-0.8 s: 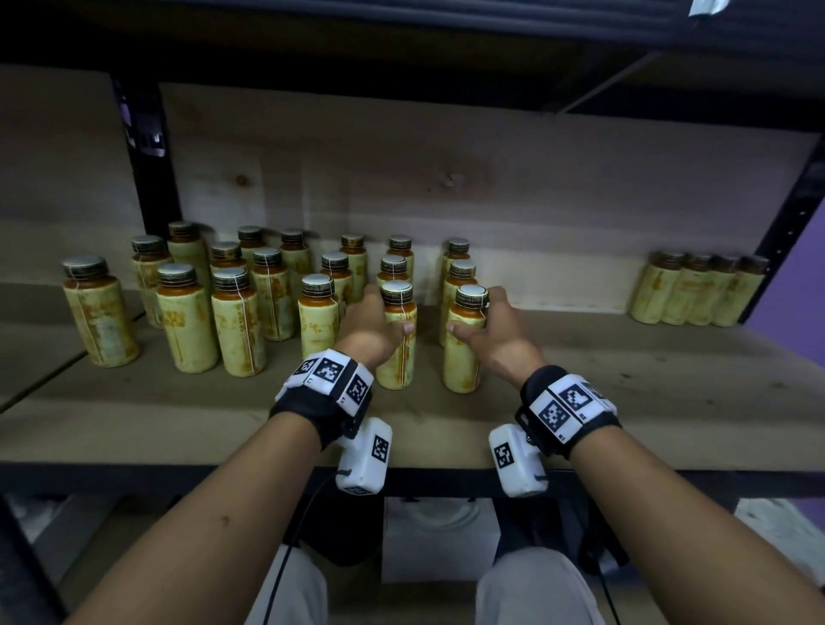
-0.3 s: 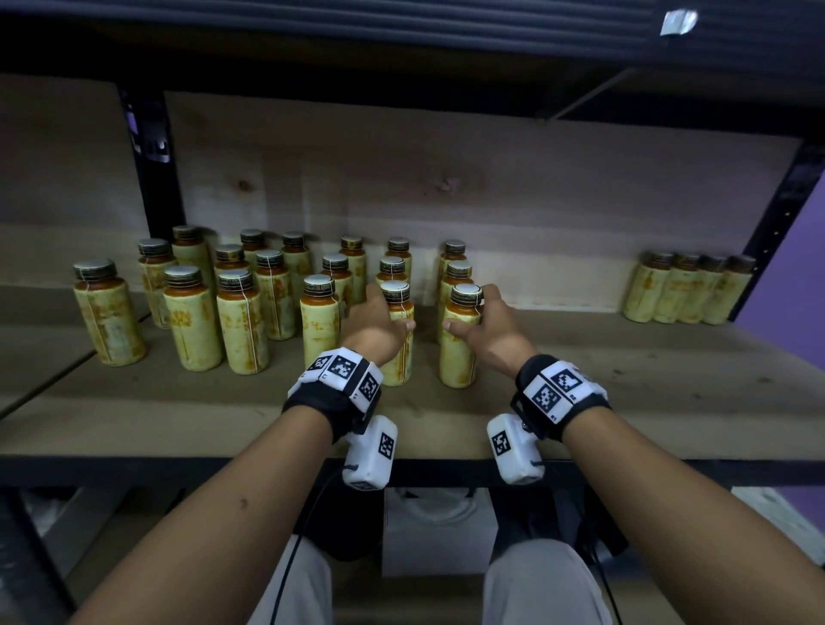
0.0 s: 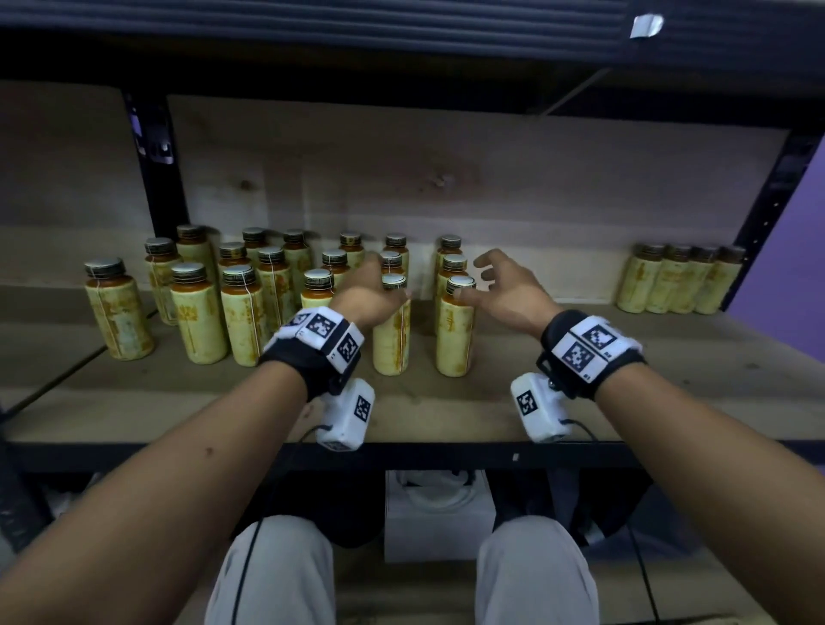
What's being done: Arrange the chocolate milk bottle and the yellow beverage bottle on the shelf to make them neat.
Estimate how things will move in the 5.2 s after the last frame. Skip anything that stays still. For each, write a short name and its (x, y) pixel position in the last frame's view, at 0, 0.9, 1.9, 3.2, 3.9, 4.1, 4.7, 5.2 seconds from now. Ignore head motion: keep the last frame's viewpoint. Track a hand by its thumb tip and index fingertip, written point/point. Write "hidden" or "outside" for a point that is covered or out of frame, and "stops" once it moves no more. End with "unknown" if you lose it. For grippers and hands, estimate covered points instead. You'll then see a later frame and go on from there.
yellow bottle with silver cap: (639, 278) (639, 278) (607, 276) (487, 269) stops
yellow bottle with silver cap: (668, 280) (668, 280) (638, 279) (545, 272) stops
yellow bottle with silver cap: (692, 280) (692, 280) (692, 280) (692, 280) (692, 280) (690, 279) (645, 286) (534, 290)
yellow bottle with silver cap: (719, 280) (719, 280) (719, 280) (719, 280) (719, 280) (718, 280) (686, 292) (590, 303)
left hand: (411, 288)/(389, 263) (635, 306)/(624, 292) (616, 260)/(604, 255) (540, 242)/(518, 214) (687, 275)/(678, 263) (699, 275)/(703, 260) (669, 263)/(656, 259) (553, 271)/(540, 270)
right hand: (455, 288)/(473, 264) (680, 311)/(685, 293) (629, 271)/(644, 249) (567, 242)/(587, 227) (743, 265)/(758, 249) (729, 269)/(730, 258) (677, 274)/(685, 271) (582, 288)/(596, 282)

